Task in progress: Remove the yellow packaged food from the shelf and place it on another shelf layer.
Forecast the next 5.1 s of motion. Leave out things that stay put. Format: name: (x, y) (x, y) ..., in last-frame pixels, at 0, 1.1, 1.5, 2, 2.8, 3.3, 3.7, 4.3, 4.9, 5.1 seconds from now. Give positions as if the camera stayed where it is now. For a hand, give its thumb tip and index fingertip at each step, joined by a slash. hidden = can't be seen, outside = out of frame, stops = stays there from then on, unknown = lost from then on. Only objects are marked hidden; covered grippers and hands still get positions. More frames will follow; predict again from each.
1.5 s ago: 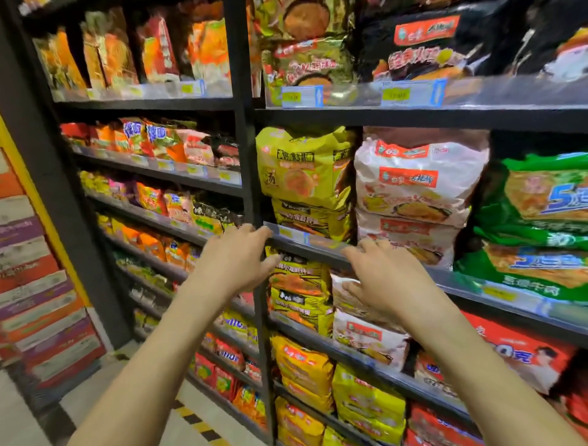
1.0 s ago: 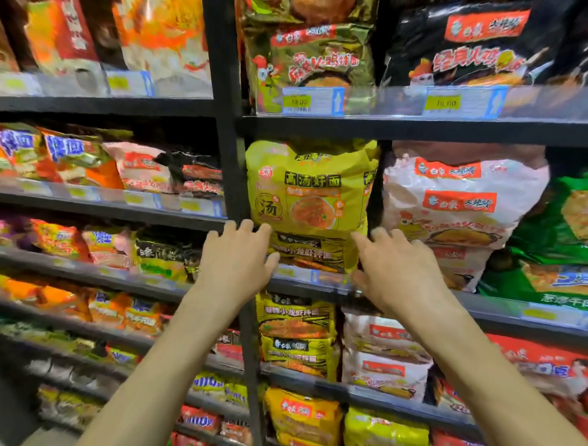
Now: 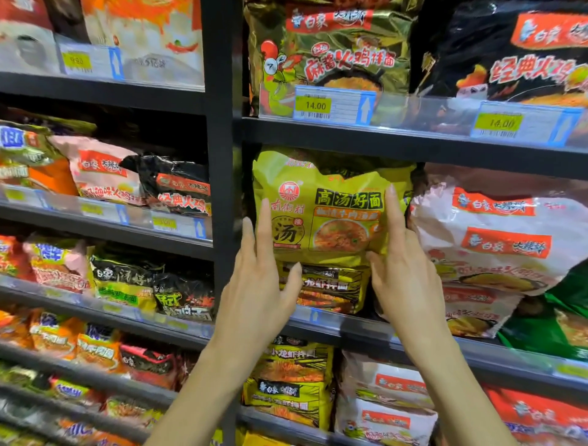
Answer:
olive-yellow soup noodle multipack: (329, 210) (333, 223) (327, 228) (343, 249) outside hidden hidden hidden outside outside
left hand: (302, 258)/(259, 196) (309, 278)/(255, 204) (305, 283)/(253, 209) (309, 326)/(244, 240) outside unknown
right hand: (371, 254)/(395, 190) (348, 290)/(406, 224) (352, 298)/(401, 228) (379, 344)/(430, 255) outside unknown

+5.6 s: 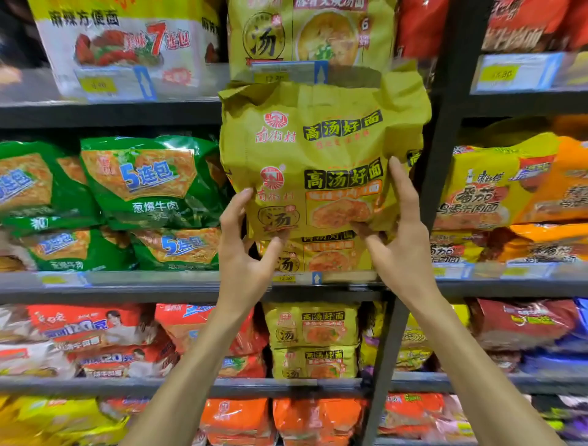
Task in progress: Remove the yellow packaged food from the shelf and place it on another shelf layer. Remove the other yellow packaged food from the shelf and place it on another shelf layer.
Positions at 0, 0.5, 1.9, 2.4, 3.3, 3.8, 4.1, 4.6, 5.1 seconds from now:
olive-yellow soup noodle multipack: (322, 160) (324, 169) (316, 178) (316, 179) (312, 180) stops
left hand: (279, 234)/(252, 188) (272, 225)/(245, 192) (281, 205)/(262, 166) (271, 210)/(253, 169) (268, 234)/(261, 190) (322, 292)/(318, 249) (431, 384)/(405, 317) outside outside
right hand: (359, 227)/(394, 159) (352, 230)/(381, 179) (348, 206)/(372, 151) (343, 214)/(372, 156) (365, 273)/(370, 225) (435, 344)/(422, 295) outside/(572, 381) outside outside

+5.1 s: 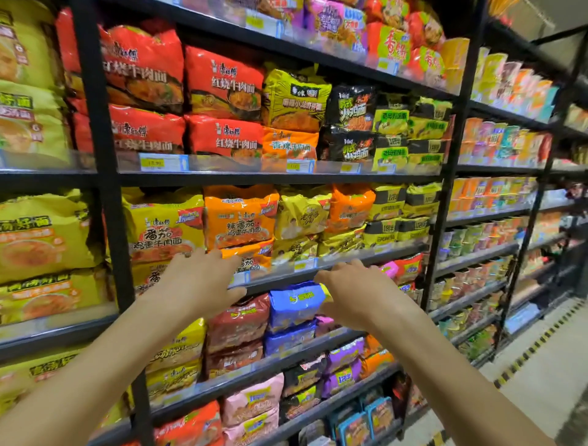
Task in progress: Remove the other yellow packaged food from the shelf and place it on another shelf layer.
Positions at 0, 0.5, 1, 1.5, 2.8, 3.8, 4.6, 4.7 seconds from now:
yellow and black crayfish noodle multipack: (296, 101) (296, 101) (296, 101) (296, 101) (309, 101) (335, 112) (313, 251) (299, 276)
left hand: (249, 286)/(241, 262) (290, 242)/(284, 223) (301, 169)/(286, 163) (280, 119)/(271, 109) (296, 113)/(284, 75) (312, 136)/(308, 93) (316, 294)/(309, 260) (306, 325)/(289, 298)
right hand: (325, 299)/(318, 278) (342, 244)/(335, 227) (342, 187)/(333, 176) (333, 129)/(330, 122) (315, 117)/(339, 81) (345, 142)/(366, 94) (335, 278)/(323, 224) (323, 303)/(307, 241)

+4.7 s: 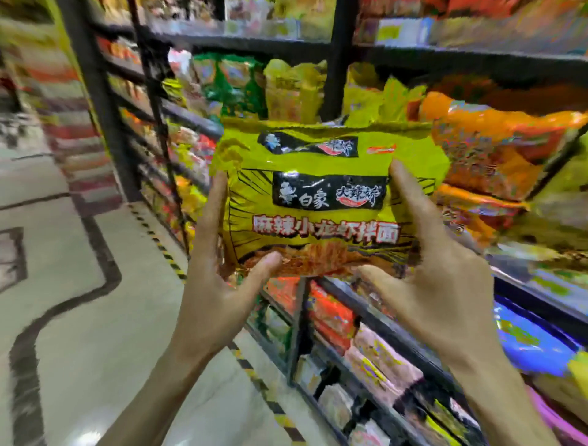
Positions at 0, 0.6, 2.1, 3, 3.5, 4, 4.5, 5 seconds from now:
yellow and black crayfish noodle multipack: (326, 198) (8, 158) (72, 84) (132, 59) (148, 59) (155, 58) stops
left hand: (276, 250)/(220, 173) (7, 205)/outside (69, 103)/(57, 81) (133, 78)/(126, 59) (152, 79)/(143, 59) (158, 79)/(151, 61) (162, 72)/(158, 54) (164, 72)/(157, 55)
right hand: (347, 270)/(396, 163) (41, 203)/(61, 128) (88, 107)/(95, 78) (147, 82)/(145, 54) (163, 81)/(155, 56) (173, 85)/(164, 59) (174, 77)/(169, 54) (172, 78)/(168, 54)

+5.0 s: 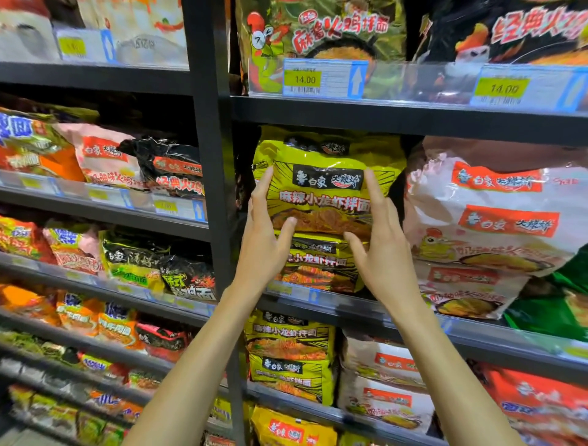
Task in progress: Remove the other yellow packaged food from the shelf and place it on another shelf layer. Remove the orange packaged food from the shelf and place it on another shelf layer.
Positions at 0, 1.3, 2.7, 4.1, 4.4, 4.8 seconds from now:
yellow and black crayfish noodle multipack: (326, 184) (336, 203) (336, 203) hidden hidden hidden
left hand: (293, 215)/(268, 167) (292, 260)/(269, 201) outside unknown
right hand: (348, 231)/(374, 171) (361, 270)/(371, 199) unknown

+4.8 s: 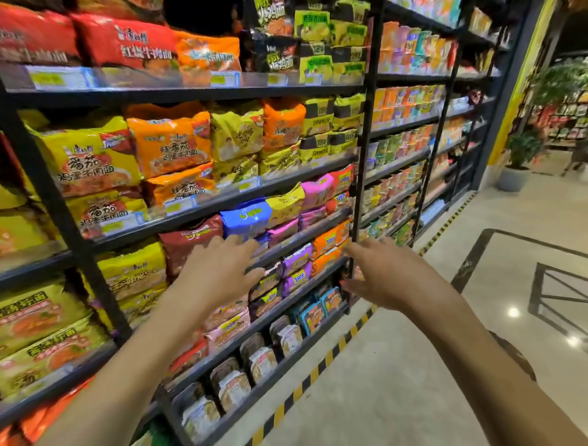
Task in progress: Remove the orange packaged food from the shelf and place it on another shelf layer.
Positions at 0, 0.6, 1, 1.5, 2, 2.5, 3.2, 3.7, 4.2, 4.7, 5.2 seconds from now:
orange spicy beef noodle multipack: (283, 126) (283, 126) (283, 126) (283, 126) (283, 126) (284, 120) (281, 121) (287, 123) (293, 123) (300, 128) (278, 114)
left hand: (267, 266)/(258, 241) (318, 203)/(304, 191) (313, 176)/(300, 166) (302, 161)/(291, 155) (283, 142)/(273, 133) (280, 138)/(271, 119) (277, 142)/(269, 114) (288, 143)/(282, 115) (290, 145)/(279, 118) (296, 150)/(275, 120) (268, 148)/(253, 103)
right hand: (340, 279)/(341, 245) (365, 208)/(360, 188) (344, 187)/(340, 173) (325, 164)/(321, 154) (309, 139)/(303, 122) (298, 136)/(304, 108) (295, 139)/(303, 111) (294, 146)/(305, 112) (304, 146)/(313, 112) (312, 156)/(323, 115) (296, 150)/(305, 98)

